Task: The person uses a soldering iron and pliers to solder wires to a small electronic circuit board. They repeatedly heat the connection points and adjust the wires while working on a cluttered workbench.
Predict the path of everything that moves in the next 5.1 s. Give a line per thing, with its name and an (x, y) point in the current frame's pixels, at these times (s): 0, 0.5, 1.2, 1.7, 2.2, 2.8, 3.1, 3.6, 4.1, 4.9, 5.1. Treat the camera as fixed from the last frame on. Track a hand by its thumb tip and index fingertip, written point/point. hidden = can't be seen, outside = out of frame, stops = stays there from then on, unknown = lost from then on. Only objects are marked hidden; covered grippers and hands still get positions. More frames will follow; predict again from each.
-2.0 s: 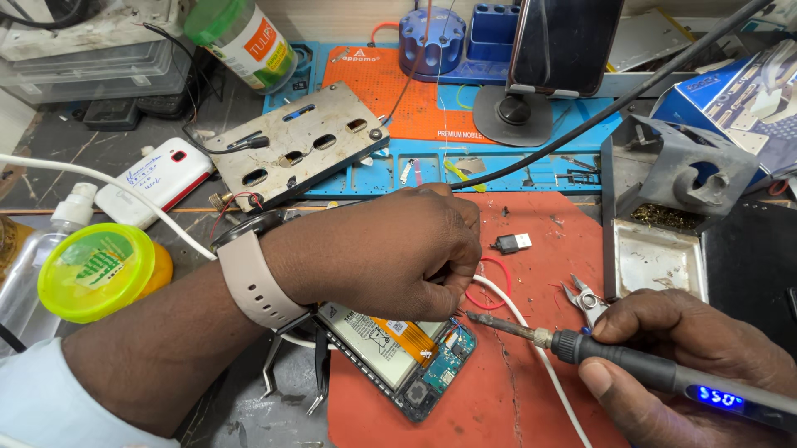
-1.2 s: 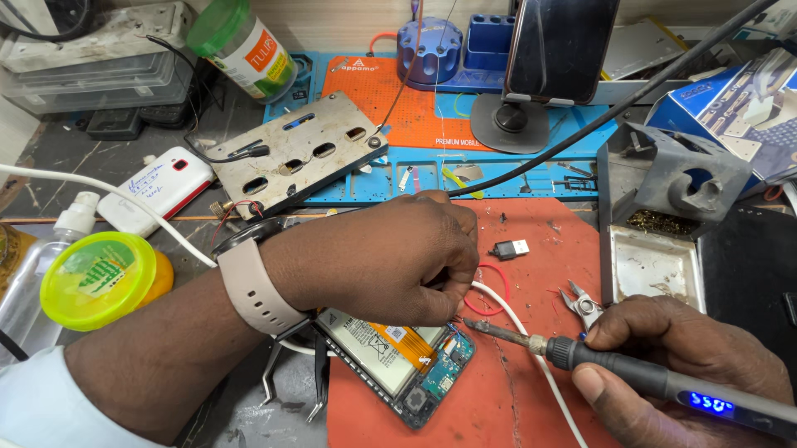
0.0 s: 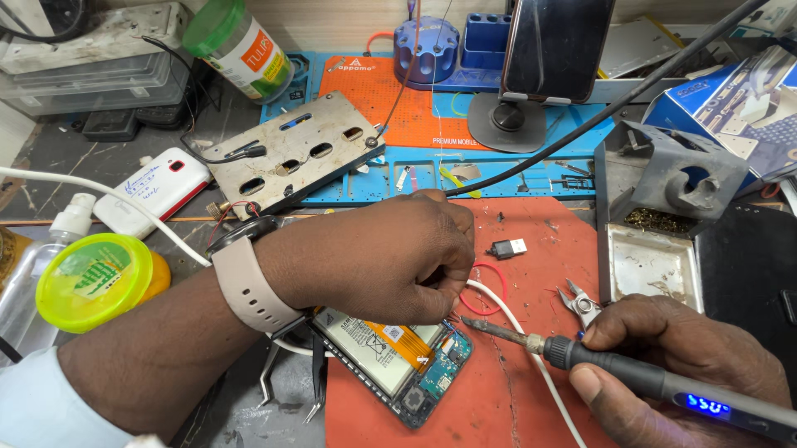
right hand: (587, 372)/(606, 344) (592, 370)/(609, 345) (582, 375)/(599, 347) (579, 377)/(593, 349) (581, 374)/(595, 348) (590, 366)/(603, 338) (583, 368)/(597, 342) (585, 371)/(594, 347) stops

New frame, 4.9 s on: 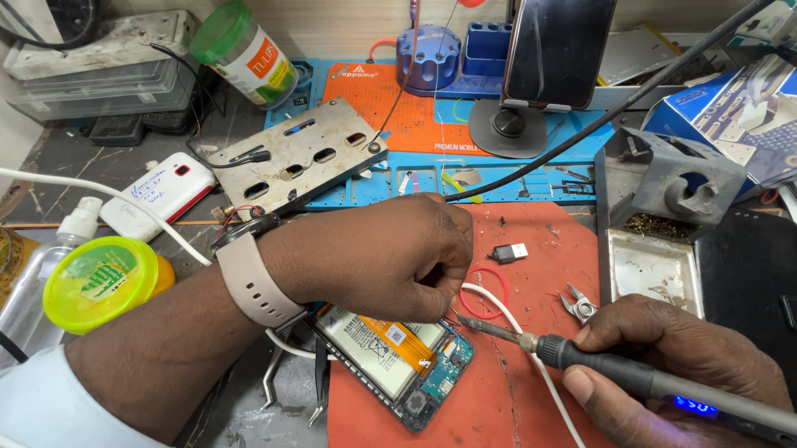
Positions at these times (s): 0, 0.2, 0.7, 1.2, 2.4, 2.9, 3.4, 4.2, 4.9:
soldering iron with blue digital display: (619, 371) (619, 372) (623, 371) (622, 371) (623, 370) (618, 369) (619, 368) (706, 306) (679, 338)
short thin wire: (450, 319) (449, 319) (448, 317) (447, 316) (447, 312) (447, 312) (445, 309) (472, 216) (503, 276)
left hand: (434, 300)/(422, 294) (436, 298)/(424, 292) (436, 300)/(418, 290) (435, 302)/(420, 290) (436, 302)/(423, 290) (436, 304)/(421, 290) (432, 302)/(419, 290) (458, 222)/(447, 227) (475, 242)/(519, 216)
right hand: (577, 369)/(590, 343) (582, 371)/(591, 347) (583, 370)/(598, 343) (583, 369)/(592, 343) (583, 367)/(594, 341) (575, 365)/(589, 338) (576, 367)/(592, 340) (695, 343)/(658, 309) (464, 345)/(600, 272)

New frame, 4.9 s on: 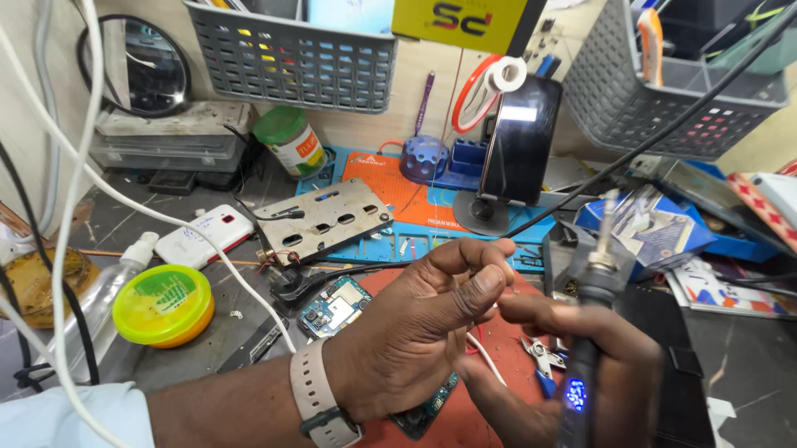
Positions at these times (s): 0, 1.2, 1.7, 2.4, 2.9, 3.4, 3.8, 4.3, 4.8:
soldering iron with blue digital display: (588, 336) (592, 373) (538, 335) (545, 348) (540, 351) (565, 356) (569, 354) (582, 366) (601, 394)
short thin wire: (501, 296) (455, 274) (473, 263) (466, 263) (476, 289) (488, 319) (502, 326) (488, 314) (485, 319)
left hand: (488, 275)/(508, 266) (450, 225)/(459, 236) (464, 234)/(470, 250) (458, 230)/(462, 245) (497, 351)/(497, 262) (479, 309)/(475, 297) (495, 337)/(493, 280) (479, 311)/(476, 311) (484, 315)/(476, 320)
right hand: (467, 355)/(548, 298) (518, 346)/(577, 341) (444, 319)/(520, 300) (478, 324)/(528, 315) (477, 326)/(523, 318) (501, 325)/(551, 318) (506, 324)/(555, 317) (512, 340)/(563, 327) (503, 368)/(588, 353)

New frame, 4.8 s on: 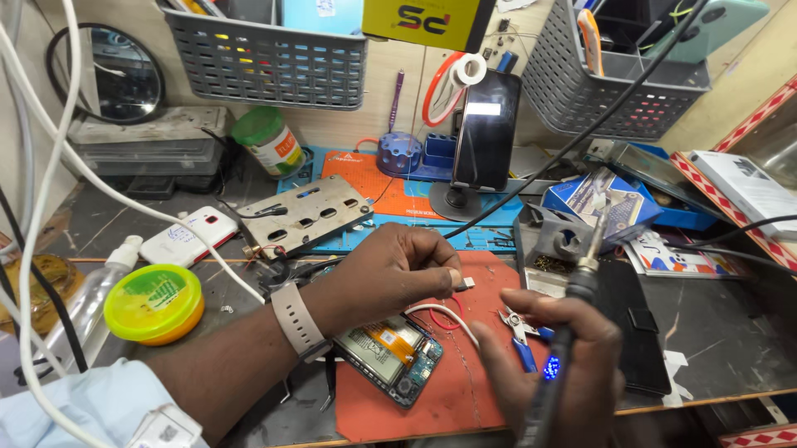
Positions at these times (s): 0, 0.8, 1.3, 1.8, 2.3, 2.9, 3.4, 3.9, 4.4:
soldering iron with blue digital display: (564, 339) (541, 336) (560, 330) (578, 342) (559, 354) (527, 354) (520, 356) stops
short thin wire: (462, 285) (480, 301) (464, 299) (424, 325) (419, 322) stops
left hand: (461, 281)/(455, 287) (469, 303)/(479, 289) (455, 302)/(451, 300) (414, 320)/(415, 316) (409, 311)/(403, 311) (408, 316)/(398, 313) stops
right hand: (481, 328)/(551, 304) (479, 312)/(527, 310) (513, 313)/(551, 294) (562, 341)/(584, 324) (538, 352)/(550, 338) (504, 353)/(515, 339) stops

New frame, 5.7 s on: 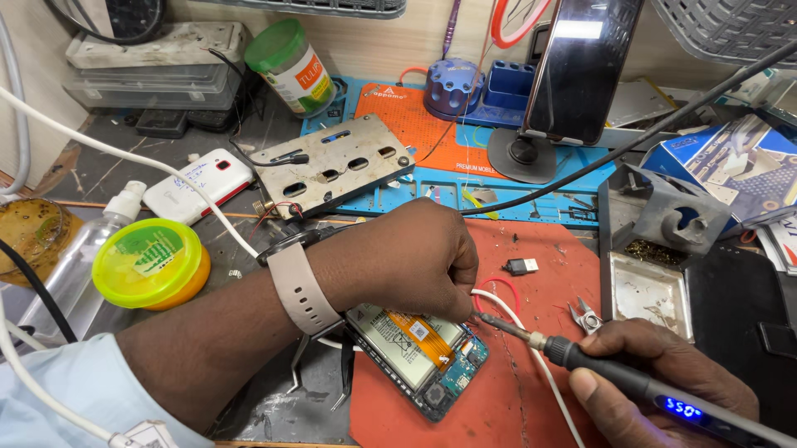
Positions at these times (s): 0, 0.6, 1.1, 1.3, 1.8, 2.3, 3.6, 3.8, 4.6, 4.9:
right hand: (584, 369)/(596, 345) (576, 369)/(586, 346) (581, 368)/(594, 346) (575, 366)/(590, 345) (569, 370)/(581, 350) (572, 364)/(586, 345) (570, 366)/(585, 345) (561, 369)/(575, 349) (565, 367)/(581, 347) (565, 368)/(583, 346)

